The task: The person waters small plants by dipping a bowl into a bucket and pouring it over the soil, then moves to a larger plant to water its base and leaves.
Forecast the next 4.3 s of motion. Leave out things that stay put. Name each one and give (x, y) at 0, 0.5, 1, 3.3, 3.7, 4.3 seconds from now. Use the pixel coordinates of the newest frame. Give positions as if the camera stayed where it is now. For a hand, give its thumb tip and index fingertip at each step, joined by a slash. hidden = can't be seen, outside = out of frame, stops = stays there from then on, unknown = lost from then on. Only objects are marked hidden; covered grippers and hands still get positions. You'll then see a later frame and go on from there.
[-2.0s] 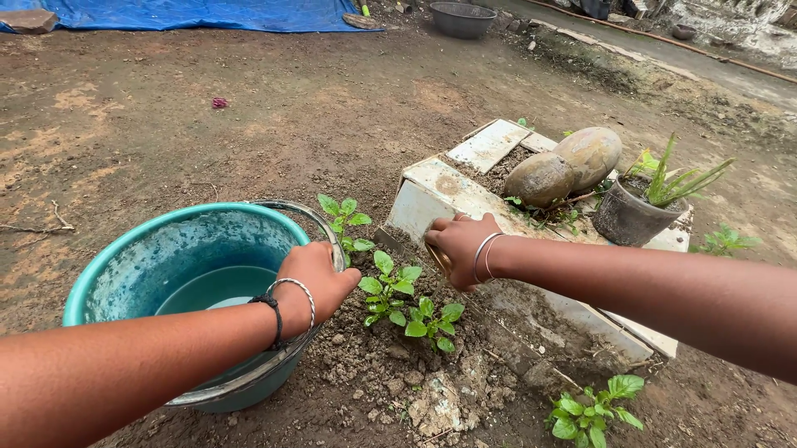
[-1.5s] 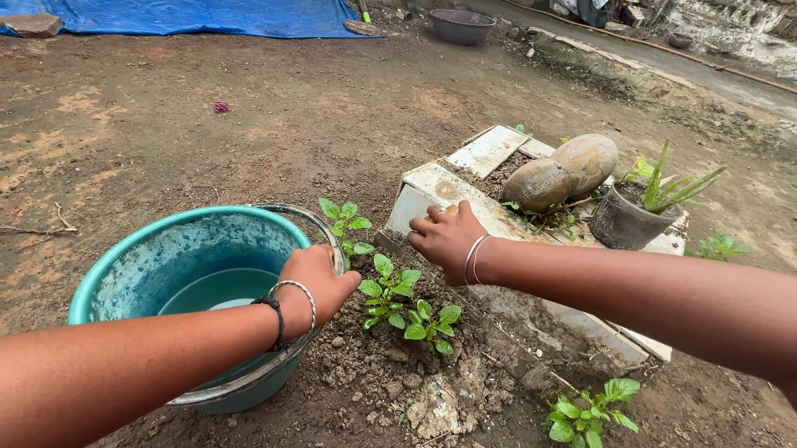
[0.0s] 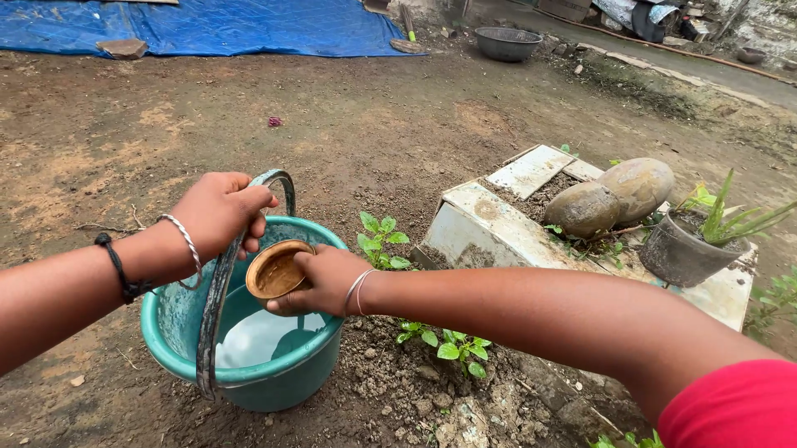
teal plastic bucket: (249, 317) (250, 312) (259, 296) hidden hidden hidden
small brass pot: (284, 274) (278, 329) (278, 328) hidden hidden hidden
left hand: (269, 197)/(274, 212) (244, 194)/(242, 209) (256, 192)/(244, 209) unknown
right hand: (271, 308)/(304, 276) (285, 337)/(303, 324) (276, 354)/(301, 339) unknown

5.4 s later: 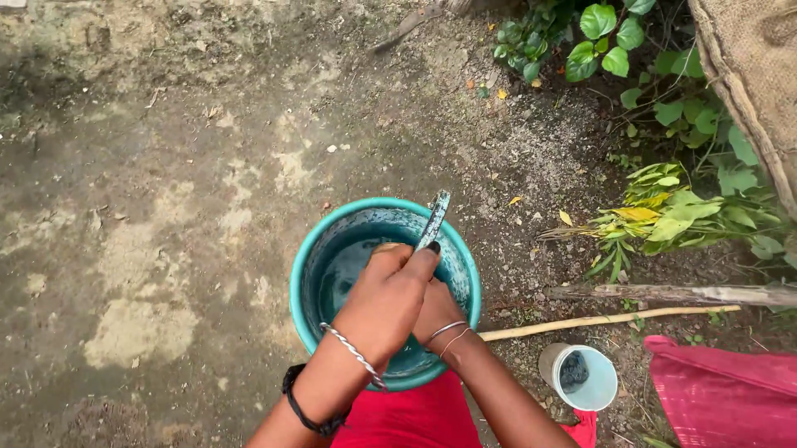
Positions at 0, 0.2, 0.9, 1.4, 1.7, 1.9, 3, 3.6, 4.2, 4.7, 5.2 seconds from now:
teal plastic bucket: (384, 292) (407, 182) (456, 37) (458, 64) (459, 93) (461, 93) (463, 113) (461, 108) stops
small brass pot: (389, 251) (433, 201) (452, 104) (460, 99) (472, 110) (474, 110) (509, 91) hidden hidden hidden hidden
left hand: (429, 255)/(426, 282) (444, 147)/(449, 177) (478, 40)/(478, 49) (477, 64)/(470, 74) (473, 94)/(472, 100) (471, 98)/(472, 104) (449, 98)/(454, 83) (445, 99)/(451, 84) (445, 94)/(451, 80) stops
right hand: (394, 299)/(397, 291) (414, 220)/(424, 208) (445, 114)/(456, 105) (445, 98)/(453, 98) (458, 113)/(466, 118) (461, 114)/(470, 119) (503, 86)/(527, 85) (507, 85)/(520, 84) (517, 85)/(529, 85) (524, 86)/(535, 84) (511, 83)/(536, 77)

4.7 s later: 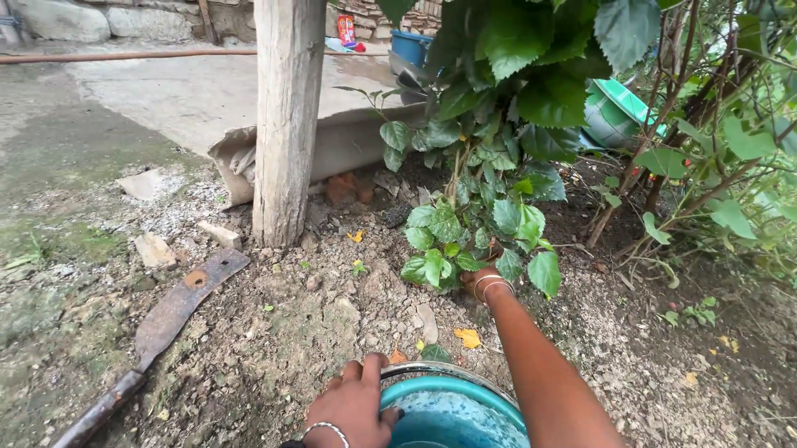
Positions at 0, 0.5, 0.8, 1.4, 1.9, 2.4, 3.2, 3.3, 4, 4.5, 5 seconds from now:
teal plastic bucket: (442, 416) (445, 426) (439, 434) (420, 442) (421, 436) (425, 429) stops
left hand: (394, 421)/(378, 364) (390, 416)/(382, 365) (395, 402)/(389, 364) (414, 377)/(401, 367) stops
right hand: (459, 277)/(469, 266) (446, 285)/(477, 254) (445, 281)/(483, 247) (442, 276)/(478, 243) (448, 273)/(488, 240) (453, 272)/(493, 244) (461, 272)/(494, 251) (467, 270)/(508, 254) (457, 275)/(494, 255) (464, 278)/(511, 258) (469, 279)/(514, 257)

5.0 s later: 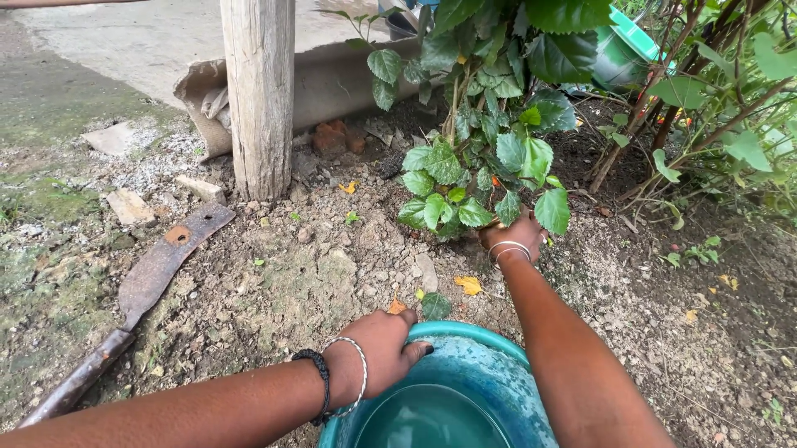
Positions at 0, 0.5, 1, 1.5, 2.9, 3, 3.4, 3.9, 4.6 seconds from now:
right hand: (477, 233)/(526, 207) (457, 228)/(495, 204) (477, 232)/(525, 208) (511, 204)/(510, 210) (492, 199)/(495, 206) (517, 201)/(489, 196) (467, 225)/(523, 203) (457, 230)/(496, 197) (466, 220)/(490, 192)

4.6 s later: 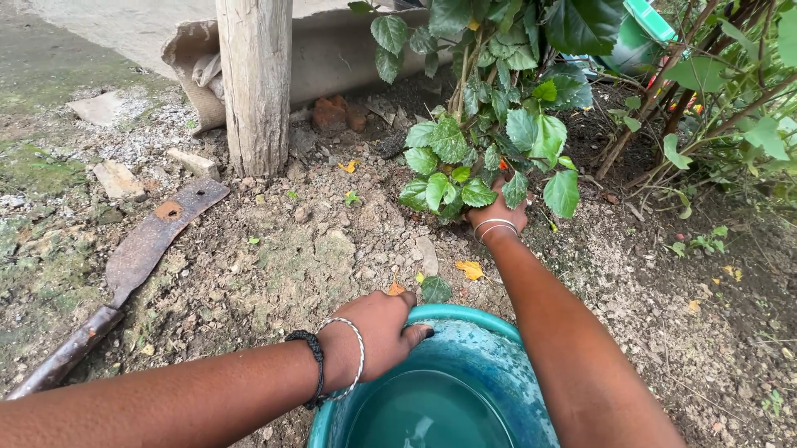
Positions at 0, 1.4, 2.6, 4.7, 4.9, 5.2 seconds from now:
teal plastic bucket: (432, 386) (434, 369) (446, 361) (481, 330) (464, 325) (473, 344)
small brass pot: hidden (496, 219) hidden hidden (481, 363) (545, 266)
left hand: (426, 331)/(409, 318) (424, 329)/(406, 317) (436, 331)/(418, 319) (438, 307)/(421, 290) stops
right hand: (469, 206)/(494, 178) (495, 216)/(528, 190) (530, 207)/(516, 174) unknown

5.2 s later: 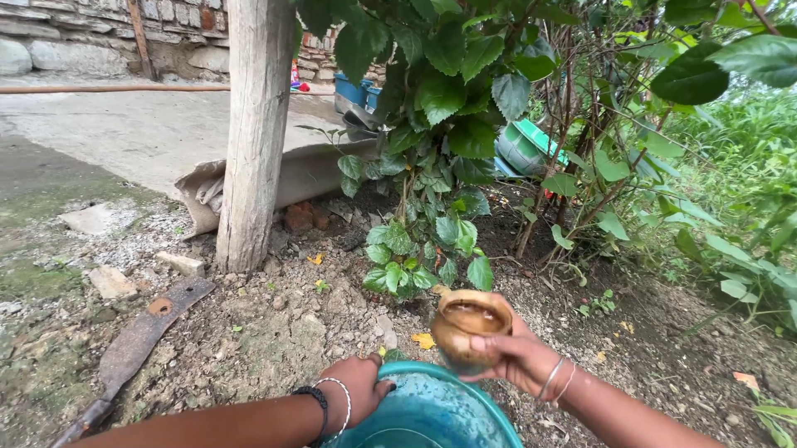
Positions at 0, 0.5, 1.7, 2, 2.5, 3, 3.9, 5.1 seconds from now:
teal plastic bucket: (423, 413) (419, 410) (417, 416) (417, 417) (416, 420) (417, 424) (415, 438) outside
small brass pot: (470, 331) (440, 242) (448, 253) (476, 297) (467, 295) (487, 306) (475, 306) (500, 329)
right hand: (479, 342)/(465, 298) (421, 228)/(445, 223) (434, 238)/(456, 231) (459, 290)/(481, 275) (450, 286)/(471, 272) (472, 300)/(490, 282) (461, 298)/(483, 281) (483, 322)/(509, 306)

